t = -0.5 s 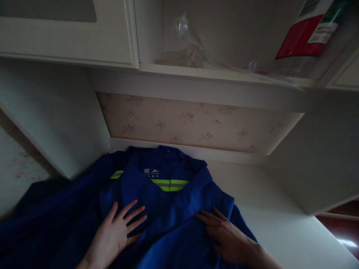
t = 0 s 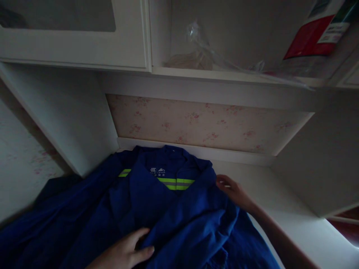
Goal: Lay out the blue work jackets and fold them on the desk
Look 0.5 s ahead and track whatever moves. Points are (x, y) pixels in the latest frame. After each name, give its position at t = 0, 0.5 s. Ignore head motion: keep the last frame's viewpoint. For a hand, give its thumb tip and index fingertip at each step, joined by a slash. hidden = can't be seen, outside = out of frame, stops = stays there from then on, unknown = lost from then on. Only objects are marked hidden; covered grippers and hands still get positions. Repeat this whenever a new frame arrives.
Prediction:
right hand: (217, 184)/(214, 180) (210, 161)/(213, 165)

